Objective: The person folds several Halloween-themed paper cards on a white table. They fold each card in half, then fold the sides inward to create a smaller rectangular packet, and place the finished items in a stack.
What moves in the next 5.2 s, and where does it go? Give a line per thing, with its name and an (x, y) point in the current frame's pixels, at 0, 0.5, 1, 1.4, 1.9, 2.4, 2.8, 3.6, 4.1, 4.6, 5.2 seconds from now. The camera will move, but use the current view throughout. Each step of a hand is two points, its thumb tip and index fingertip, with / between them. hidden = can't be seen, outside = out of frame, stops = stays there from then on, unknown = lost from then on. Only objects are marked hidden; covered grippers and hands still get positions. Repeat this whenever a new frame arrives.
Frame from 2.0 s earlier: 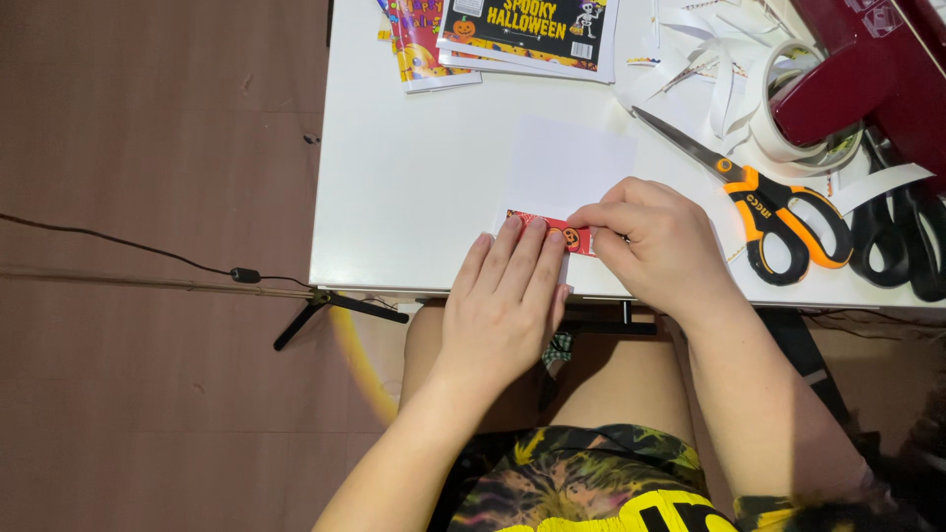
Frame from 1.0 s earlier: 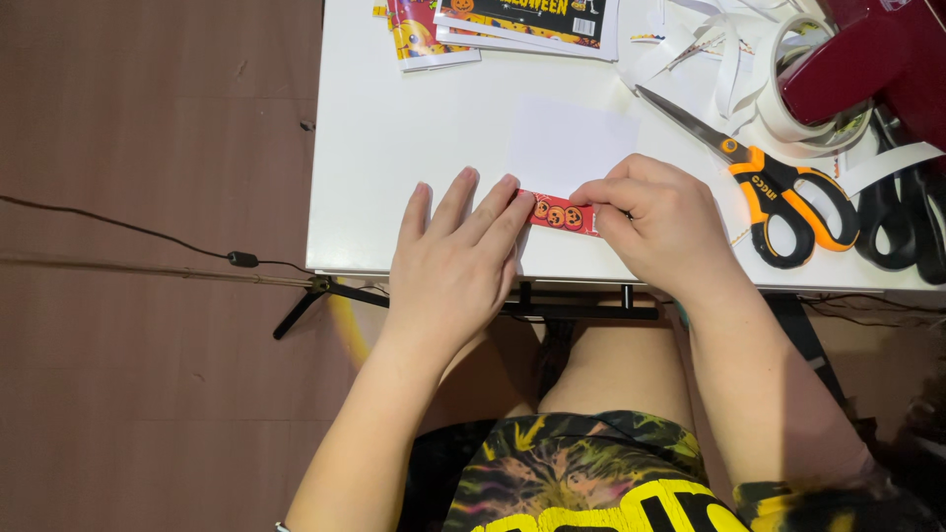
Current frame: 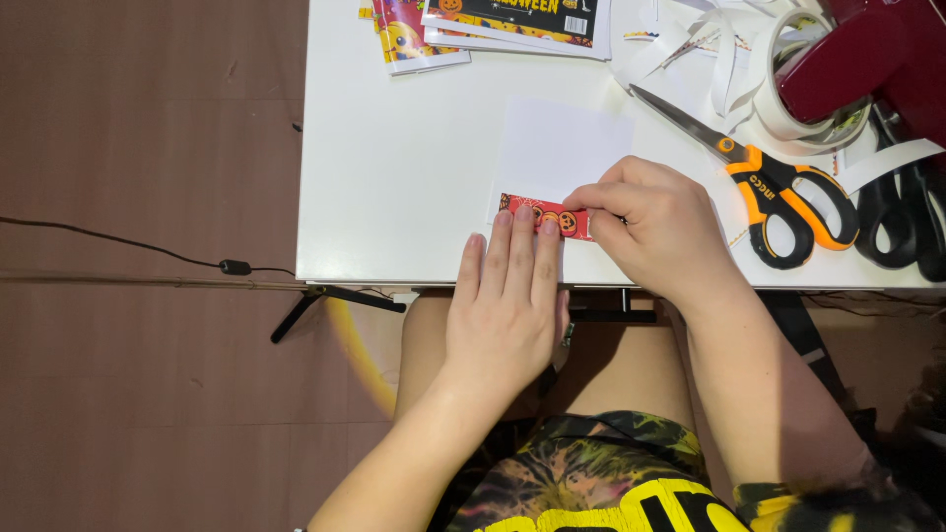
red Halloween paper wrapper: (562, 173) (561, 173) (567, 176) (570, 178) (567, 178) (570, 173) (562, 178) (575, 172) (583, 170) (574, 186) (580, 201)
left hand: (557, 289)/(551, 220) (547, 283)/(549, 222) (545, 293)/(550, 228) (553, 306)/(567, 233) (534, 287)/(544, 234) (472, 274)/(499, 212) (473, 269)/(491, 220) (539, 241)/(491, 184) (608, 300)/(604, 239) (573, 271)/(556, 239) (583, 213)/(584, 161)
right hand: (599, 207)/(571, 203) (600, 206)/(572, 203) (581, 235)/(581, 181) (610, 245)/(603, 207) (609, 245)/(597, 217) (599, 251)/(542, 219) (594, 267)/(567, 243) (596, 212)/(632, 170) (604, 180)/(652, 82) (629, 190)/(652, 187) (612, 272)/(602, 224)

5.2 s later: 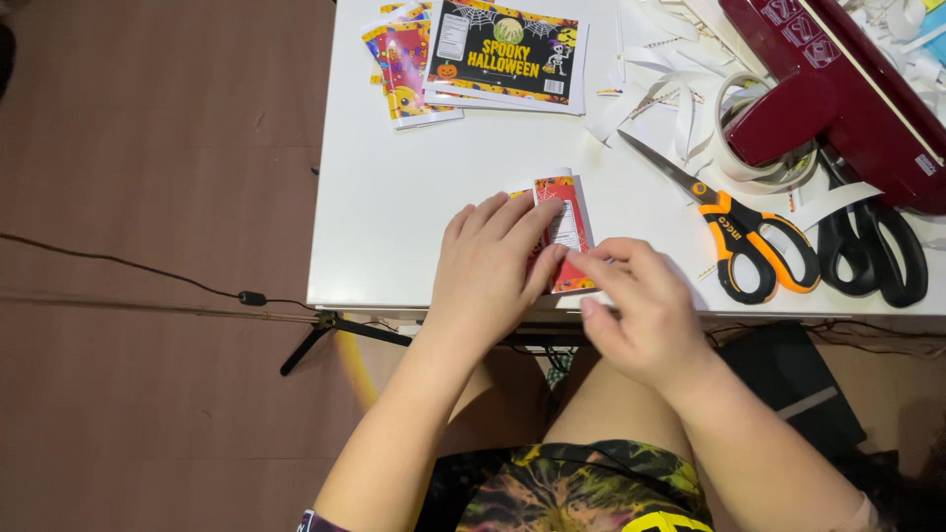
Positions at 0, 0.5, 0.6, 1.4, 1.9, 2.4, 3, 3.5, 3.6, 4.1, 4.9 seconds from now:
red Halloween paper wrapper: (553, 235) (564, 231) (565, 231) (563, 237) (562, 234) (561, 233) (559, 235) (557, 236) (555, 236) (545, 237) (567, 251)
left hand: (557, 245)/(557, 201) (569, 245)/(570, 205) (571, 246)/(573, 206) (545, 260)/(558, 222) (563, 260)/(553, 226) (563, 264)/(552, 231) (570, 271)/(552, 231) (571, 273)/(556, 226) (571, 274)/(563, 224) (531, 249)/(509, 185) (525, 263)/(535, 208)
right hand: (582, 297)/(572, 255) (587, 257)/(590, 217) (588, 257)/(588, 214) (588, 260)/(581, 221) (584, 264)/(574, 221) (586, 264)/(573, 226) (596, 254)/(579, 216) (596, 263)/(575, 207) (596, 263)/(575, 207) (571, 284)/(591, 199) (577, 261)/(594, 253)

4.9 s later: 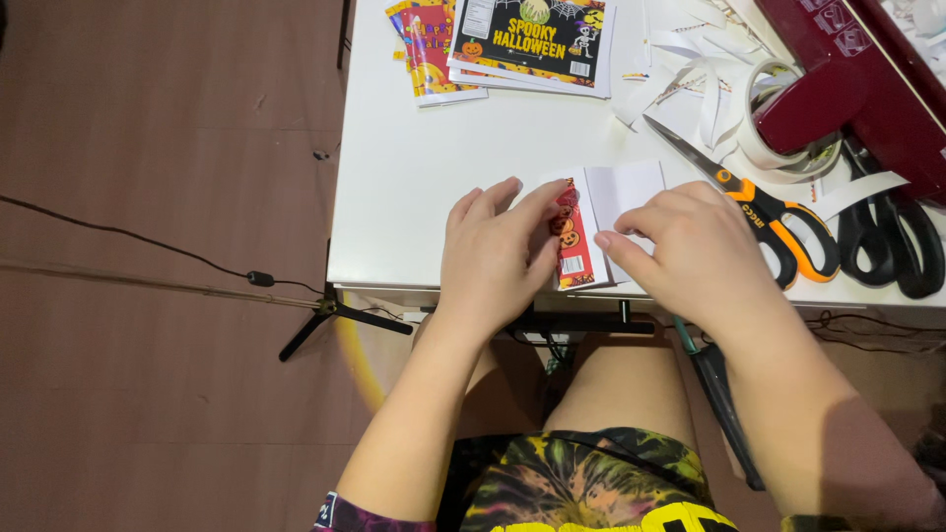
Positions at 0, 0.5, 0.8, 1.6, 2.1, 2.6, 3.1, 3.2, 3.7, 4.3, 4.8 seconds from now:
red Halloween paper wrapper: (591, 229) (572, 236) (566, 246) (572, 246) (575, 240) (572, 222) stops
left hand: (549, 241)/(562, 184) (542, 239)/(532, 145) (497, 229)/(508, 147) (531, 285)/(545, 243) (508, 237)/(515, 201) (523, 241)/(532, 196) (535, 291)/(556, 249) (536, 304)/(559, 258) (538, 319)/(567, 270) (531, 243)/(549, 212) (513, 192)/(516, 163)
right hand: (601, 240)/(617, 233) (546, 229)/(568, 193) (551, 237)/(554, 204) (556, 232)/(553, 204) (557, 234)/(556, 204) (559, 198)/(556, 164) (555, 200)/(555, 166) (555, 198)/(554, 166) stops

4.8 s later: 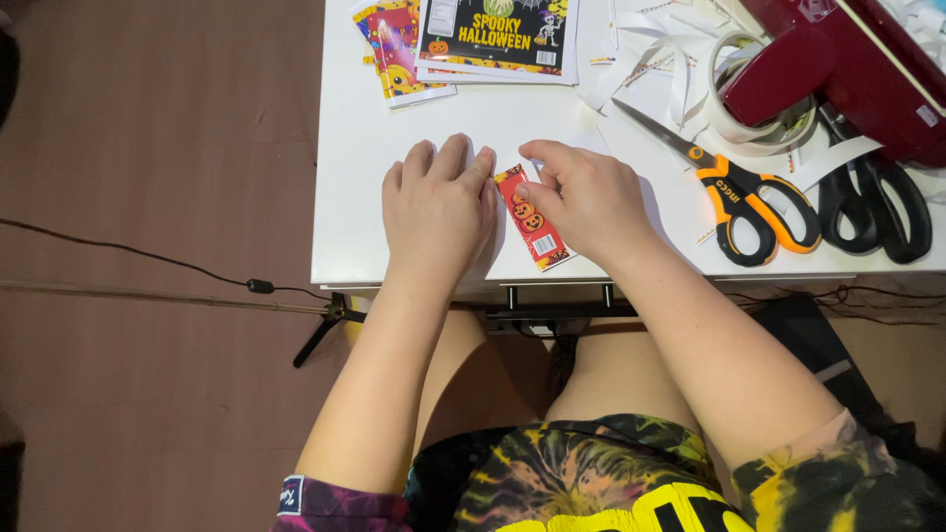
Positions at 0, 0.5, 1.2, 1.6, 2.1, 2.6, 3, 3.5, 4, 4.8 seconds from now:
red Halloween paper wrapper: (540, 213) (541, 211) (544, 219) (579, 194) (547, 203) (549, 200) (546, 203) stops
left hand: (487, 184)/(489, 156) (490, 170)/(486, 166) (558, 296)/(519, 175) (547, 242)/(526, 181) (549, 249)/(533, 156) (545, 241)/(538, 181) (543, 242)/(540, 182) (540, 241)/(536, 185) (539, 243)/(533, 189) (544, 242)/(537, 193)
right hand: (530, 182)/(527, 153) (528, 182)/(530, 153) (531, 182)/(532, 146) (597, 209)/(642, 175) (561, 235)/(557, 207) (560, 253)/(571, 211) (571, 241)/(573, 210) (586, 219)/(571, 180) (573, 182)/(553, 146) (615, 239)/(600, 231)

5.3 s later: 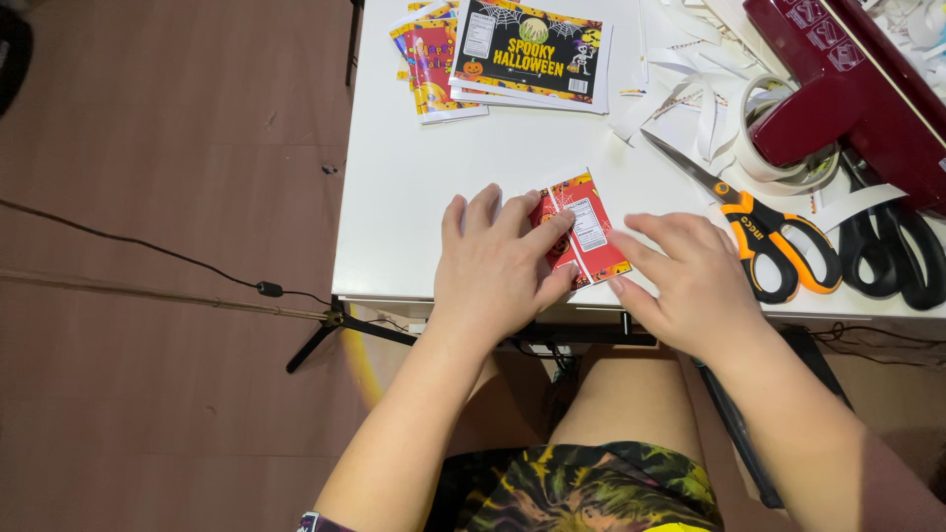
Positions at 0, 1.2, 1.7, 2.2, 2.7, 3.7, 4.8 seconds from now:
red Halloween paper wrapper: (573, 232) (567, 230) (569, 230) (573, 232) (576, 233) (571, 241) (596, 269)
left hand: (571, 266)/(565, 220) (567, 269)/(571, 212) (567, 270)/(566, 212) (568, 269)/(567, 212) (571, 268)/(567, 211) (476, 226)/(488, 185) (567, 298)/(526, 236)
right hand: (611, 275)/(610, 239) (602, 245)/(589, 208) (605, 244)/(589, 186) (609, 222)/(585, 173) (643, 260)/(610, 238) (575, 297)/(571, 289) (619, 312)/(626, 279)

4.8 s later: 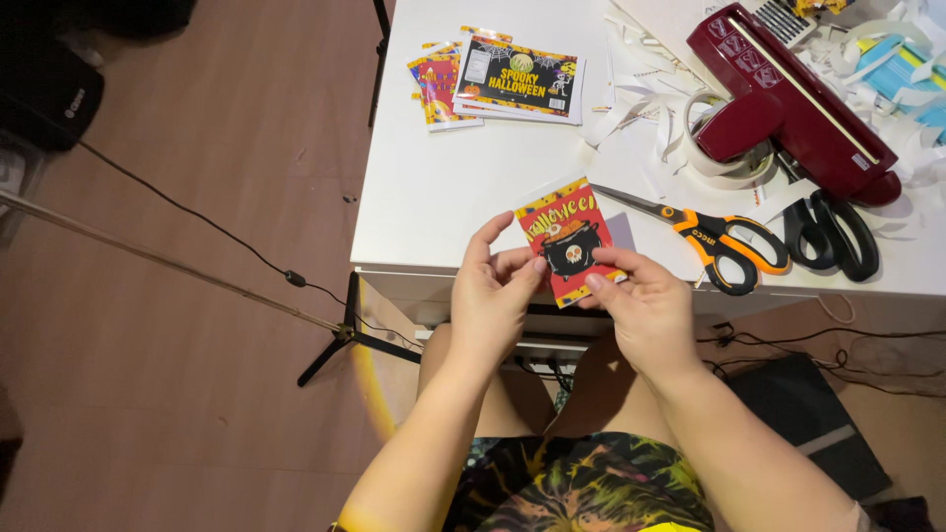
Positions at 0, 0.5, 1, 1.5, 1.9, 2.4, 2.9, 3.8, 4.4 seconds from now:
red Halloween paper wrapper: (569, 241) (557, 217) (533, 218) (528, 220) (468, 178) (430, 132) (430, 63) (454, 82) (457, 85)
stack of black Spooky Halloween sheets: (517, 80) (517, 80) (517, 80) (517, 80) (517, 80) (522, 83) (535, 47) (523, 76) (523, 80)
left hand: (545, 262)/(512, 215) (536, 239)/(492, 195) (512, 218)/(474, 159) (456, 168)/(439, 137) (457, 175)/(435, 128) (421, 151)/(388, 119) (427, 83)/(395, 40) (427, 88)/(428, 66) (441, 99)/(439, 85)
right hand: (589, 278)/(596, 252) (570, 254)/(576, 224) (563, 258)/(538, 246) (531, 272)/(533, 257) (455, 213)/(460, 215) (508, 120)/(504, 94) (554, 62)/(545, 62) (521, 116)/(515, 102) (510, 100)/(507, 104)

